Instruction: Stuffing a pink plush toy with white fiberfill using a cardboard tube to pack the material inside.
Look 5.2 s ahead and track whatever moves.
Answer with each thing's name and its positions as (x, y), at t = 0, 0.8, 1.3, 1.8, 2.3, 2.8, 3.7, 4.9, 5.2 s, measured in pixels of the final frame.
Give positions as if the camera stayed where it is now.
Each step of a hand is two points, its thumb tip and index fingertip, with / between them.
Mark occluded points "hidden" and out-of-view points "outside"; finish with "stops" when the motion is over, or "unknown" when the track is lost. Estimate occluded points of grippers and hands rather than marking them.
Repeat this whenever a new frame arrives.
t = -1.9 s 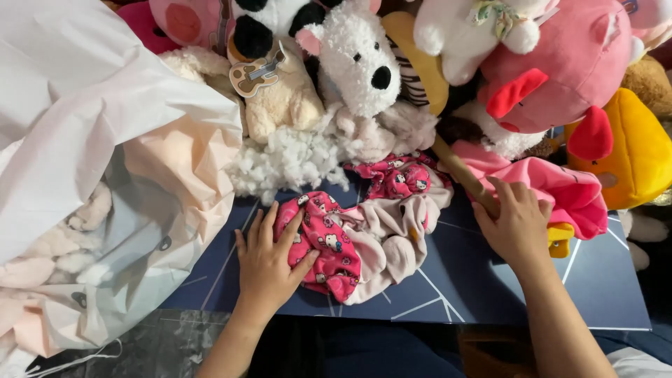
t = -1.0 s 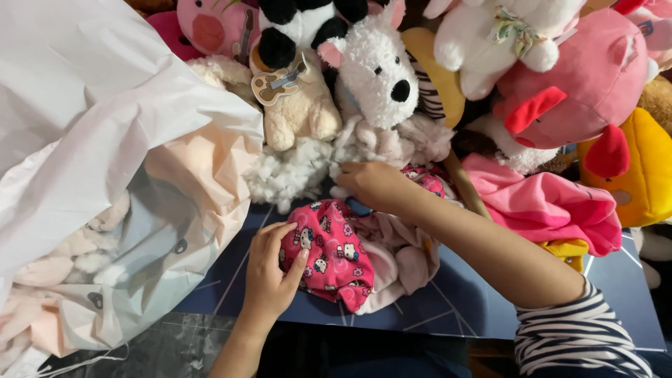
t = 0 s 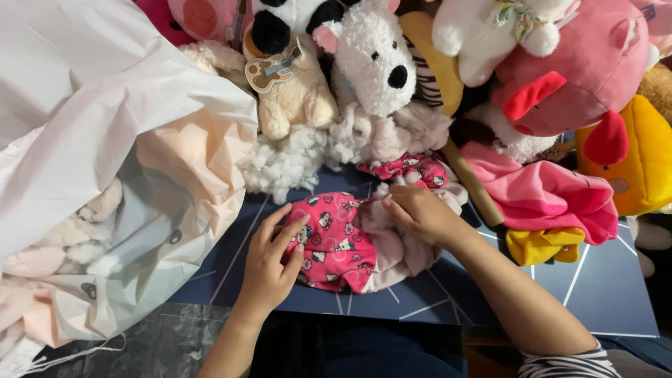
pink and white Hello Kitty plush skin: (359, 237) (358, 237) (354, 248) (354, 248) (355, 253) (353, 254) (353, 253) (351, 239) (351, 237)
white fiberfill clump: (380, 208) (375, 211) (370, 217) (366, 223) (359, 228) (354, 224) (343, 219) (359, 202) (357, 204)
left hand: (297, 244)/(307, 217) (294, 234)/(298, 212) (294, 235)/(299, 213) (293, 234)/(297, 212) (293, 234)/(301, 214) (295, 234)/(305, 216) (286, 232)/(297, 213) (283, 230)/(290, 215) (284, 230)/(291, 214)
right hand: (385, 201)/(399, 214) (373, 228)/(365, 189) (355, 244)/(360, 250) (365, 244)/(368, 200) (357, 250)/(345, 252) (348, 236)/(343, 235) (353, 256)/(343, 247) (360, 229)/(356, 224) (355, 236)/(351, 232)

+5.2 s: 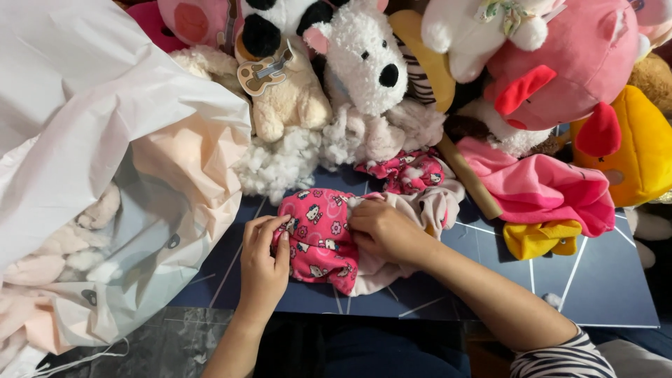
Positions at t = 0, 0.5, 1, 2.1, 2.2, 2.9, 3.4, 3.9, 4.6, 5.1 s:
pink and white Hello Kitty plush skin: (350, 237) (352, 239) (346, 238) (359, 232) (360, 233) (367, 232) (367, 232) (367, 232) (368, 233) (360, 241)
brown cardboard tube: (468, 176) (468, 176) (468, 176) (468, 176) (468, 176) (459, 164) (460, 164) (460, 164) (456, 205) (413, 213)
white fiberfill clump: hidden hidden hidden hidden hidden (285, 163) (294, 154) (316, 150) (376, 197) (374, 217)
left hand: (282, 233)/(289, 217) (285, 233)/(287, 213) (325, 255)/(306, 209) (333, 271)/(323, 226) (330, 267)/(322, 224) (280, 198)/(286, 185) (284, 166)/(289, 154) (310, 168)/(307, 156) (336, 219)/(357, 204) (328, 230)/(333, 201)
right hand: (353, 236)/(349, 232) (368, 225)/(360, 207) (355, 246)/(356, 245) (370, 226)/(378, 237) (366, 240)/(375, 241) (452, 182)/(452, 176) (446, 184)/(465, 161) (447, 188)/(466, 165) (484, 224)/(476, 204) (410, 229)/(401, 211)

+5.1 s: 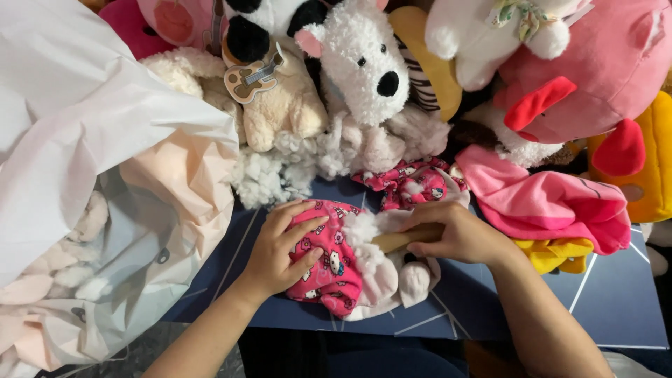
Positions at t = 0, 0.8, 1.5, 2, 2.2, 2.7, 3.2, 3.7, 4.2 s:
brown cardboard tube: (412, 236) (530, 186) (425, 218) (462, 196) (421, 225) (478, 213) (440, 229) (443, 225) (452, 218)
left hand: (322, 250)/(328, 219) (315, 246)/(318, 219) (316, 244)/(317, 216) (321, 249)/(316, 217) (323, 249)/(316, 216) (290, 247)/(284, 223) (319, 292)/(292, 240) (320, 291)/(301, 242) (338, 295)/(317, 244)
right hand: (408, 249)/(400, 230) (582, 195)/(599, 161) (448, 212)/(457, 191) (504, 185)/(512, 171) (441, 213)/(444, 194) (510, 194)/(514, 181) (470, 211)/(471, 197) (473, 208)/(481, 195) (490, 199)/(494, 187)

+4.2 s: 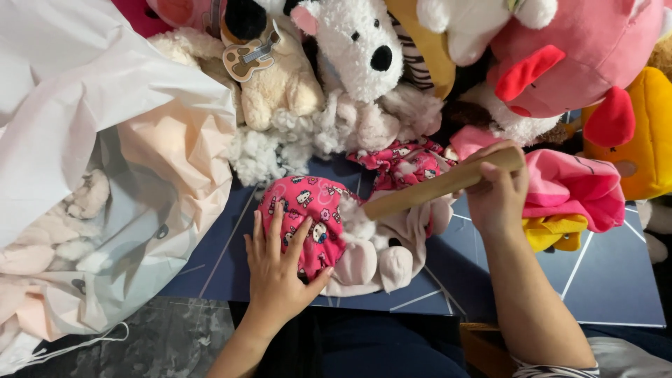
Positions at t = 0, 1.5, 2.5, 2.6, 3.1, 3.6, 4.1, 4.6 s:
pink and white Hello Kitty plush skin: (344, 231) (342, 203) (347, 204) (347, 204) (349, 186) (354, 195) stops
brown cardboard tube: (441, 185) (426, 187) (412, 177) (440, 178) (396, 191) (447, 159) (391, 190) (425, 186)
left hand: (331, 269)/(309, 217) (318, 217)/(295, 220) (334, 225)/(317, 174) (333, 225)/(315, 177) (335, 216)/(316, 163) (325, 191)/(307, 159) (332, 200)/(319, 163) (331, 198)/(316, 160)
right hand: (479, 169)/(483, 157) (482, 152)/(475, 160) (438, 170)/(441, 161) (486, 157)/(488, 165) (439, 155)/(436, 162) (497, 140)/(494, 142) (399, 196)/(396, 178) (476, 150)/(476, 159)

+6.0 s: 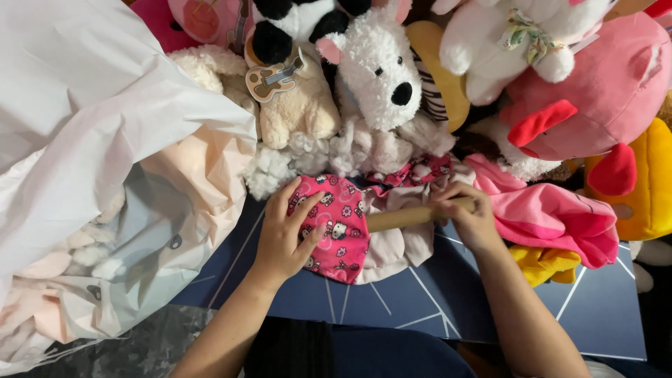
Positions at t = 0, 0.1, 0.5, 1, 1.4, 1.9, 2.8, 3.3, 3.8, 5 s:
pink and white Hello Kitty plush skin: (359, 227) (358, 227) (352, 227) (358, 232) (355, 233) (357, 244) stops
brown cardboard tube: (416, 214) (429, 208) (385, 211) (411, 212) (395, 217) (386, 226) (438, 206) stops
large pinkish-white fiberfill clump: (384, 148) (384, 148) (384, 148) (384, 148) (384, 148) (384, 148) (378, 150) (413, 149) (469, 138) (456, 158)
left hand: (326, 225)/(324, 194) (319, 223)/(321, 192) (322, 222)/(327, 193) (290, 232)/(290, 204) (312, 247)/(284, 195) (323, 253)/(301, 200) (290, 228)/(285, 210) stops
right hand: (438, 201)/(436, 197) (467, 191)/(464, 189) (410, 207)/(409, 198) (433, 201)/(433, 199) (420, 210)/(415, 206) (400, 226)/(400, 214) (368, 182)/(368, 145) (433, 162)/(444, 131) (507, 144)/(521, 129) (471, 155)/(482, 171)

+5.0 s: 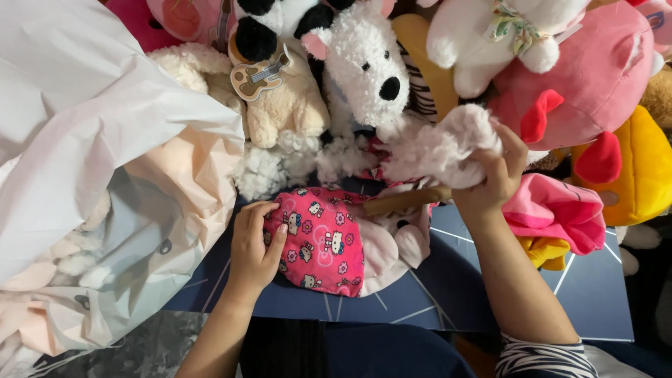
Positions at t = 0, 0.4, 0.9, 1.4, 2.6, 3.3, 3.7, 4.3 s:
pink and white Hello Kitty plush skin: (352, 238) (339, 243) (333, 242) (335, 241) stops
large pinkish-white fiberfill clump: (445, 149) (361, 216) (349, 208) (351, 210) (361, 229) (359, 234) (357, 235) hidden
left hand: (283, 224)/(277, 205) (271, 228)/(302, 208) (304, 241)/(298, 203) (302, 238)/(298, 204) (300, 230)/(303, 204) (300, 229)/(304, 205) (297, 227)/(304, 204) (295, 224)/(303, 203)
right hand: (459, 145)/(471, 160) (372, 227)/(371, 229) (336, 235)/(346, 236) (344, 235)/(342, 230) (353, 274)/(355, 249) (345, 273)/(343, 244) (344, 266)/(342, 237) (343, 278)/(360, 254)

